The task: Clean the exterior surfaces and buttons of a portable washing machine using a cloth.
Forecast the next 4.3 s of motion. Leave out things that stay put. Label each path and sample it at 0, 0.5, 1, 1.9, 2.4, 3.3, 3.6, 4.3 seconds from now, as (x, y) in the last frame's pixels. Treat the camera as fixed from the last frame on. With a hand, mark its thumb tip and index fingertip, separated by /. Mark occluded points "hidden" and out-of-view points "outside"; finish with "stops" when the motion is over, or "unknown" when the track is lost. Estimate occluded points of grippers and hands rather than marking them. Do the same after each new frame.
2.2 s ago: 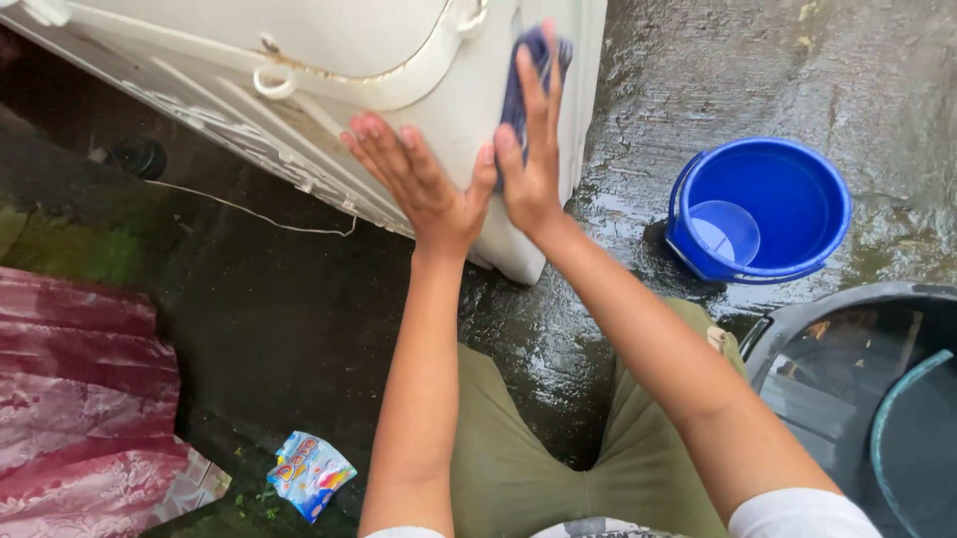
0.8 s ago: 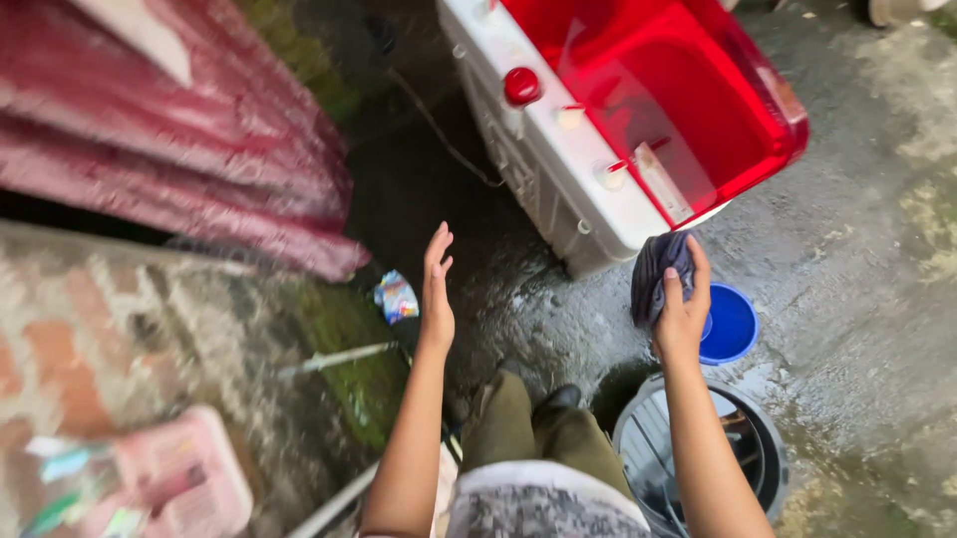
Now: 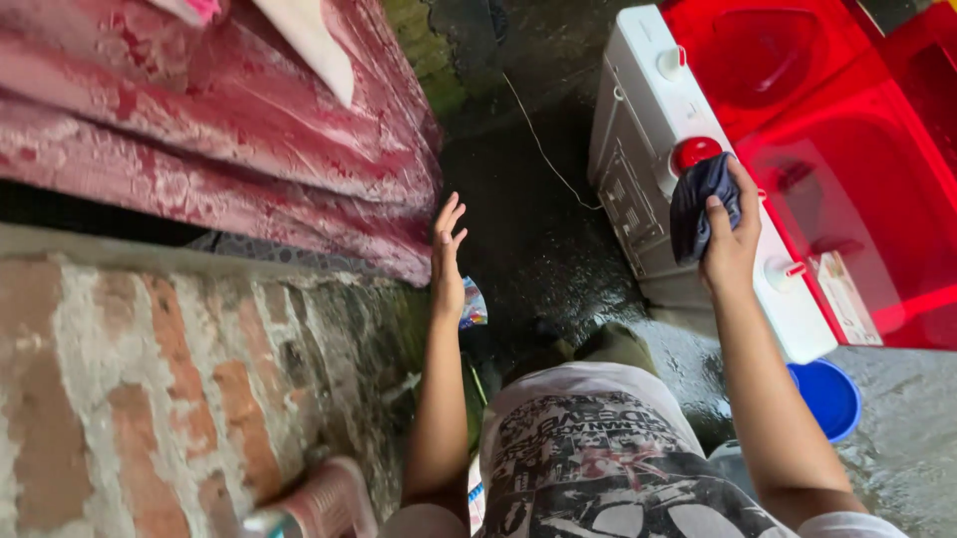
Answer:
dark blue striped cloth: (698, 205) (698, 18) outside outside outside outside outside outside
left hand: (443, 232)/(454, 198) outside outside outside outside outside outside outside
right hand: (708, 204)/(727, 161) (703, 14)/outside outside outside outside outside outside outside

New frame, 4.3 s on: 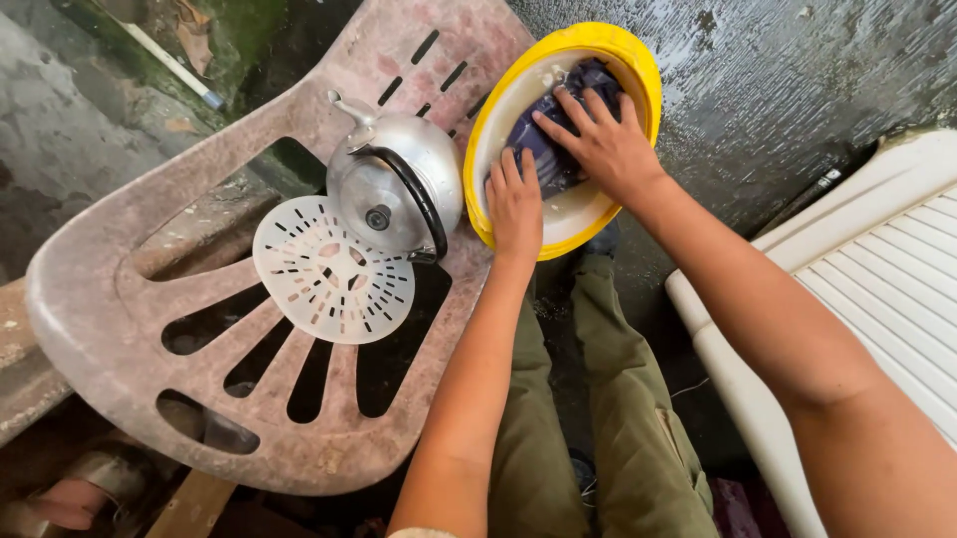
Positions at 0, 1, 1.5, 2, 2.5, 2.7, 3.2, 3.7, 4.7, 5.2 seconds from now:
dark blue striped cloth: (559, 134) (536, 143) (560, 151) (563, 139) (574, 137) (583, 149) (567, 153) (555, 142) (568, 172) (572, 177)
left hand: (531, 186)/(522, 146) (546, 181)/(547, 170) (561, 189)/(529, 125) (554, 155)/(548, 126) (569, 154)/(563, 118) (560, 150)/(558, 95) (598, 132)/(566, 103) (579, 114)/(566, 124) (551, 157)/(557, 148) (549, 171)/(558, 162)
right hand: (576, 148)/(537, 109) (582, 129)/(573, 116) (589, 144)/(553, 108) (582, 146)/(584, 119) (582, 146)/(581, 93) (577, 187)/(570, 93) (565, 178)/(560, 158) (545, 173)/(554, 162) (571, 191)/(579, 169) (581, 174)/(582, 149)

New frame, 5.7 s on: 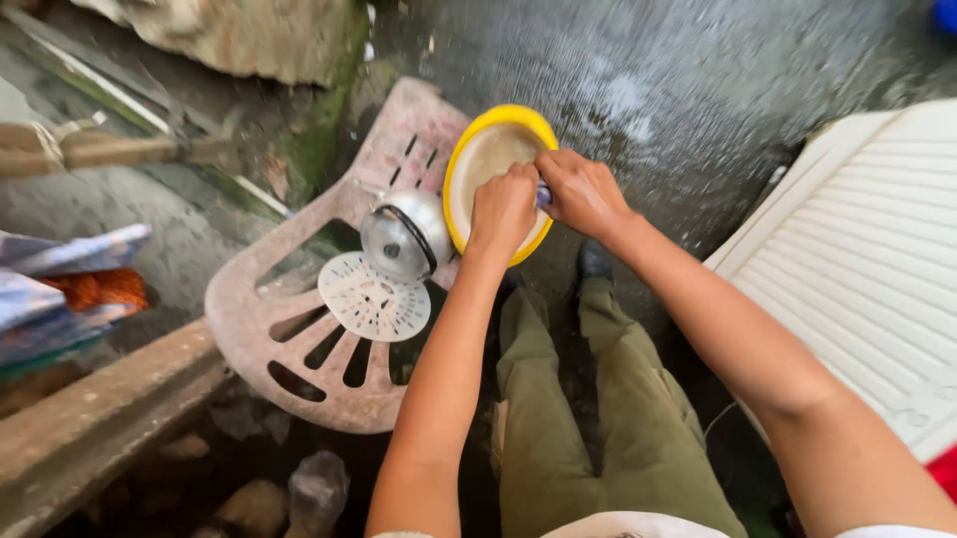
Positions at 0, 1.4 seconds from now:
dark blue striped cloth: (543, 194) outside
left hand: (521, 198)/(525, 190) outside
right hand: (543, 198)/(541, 173) outside

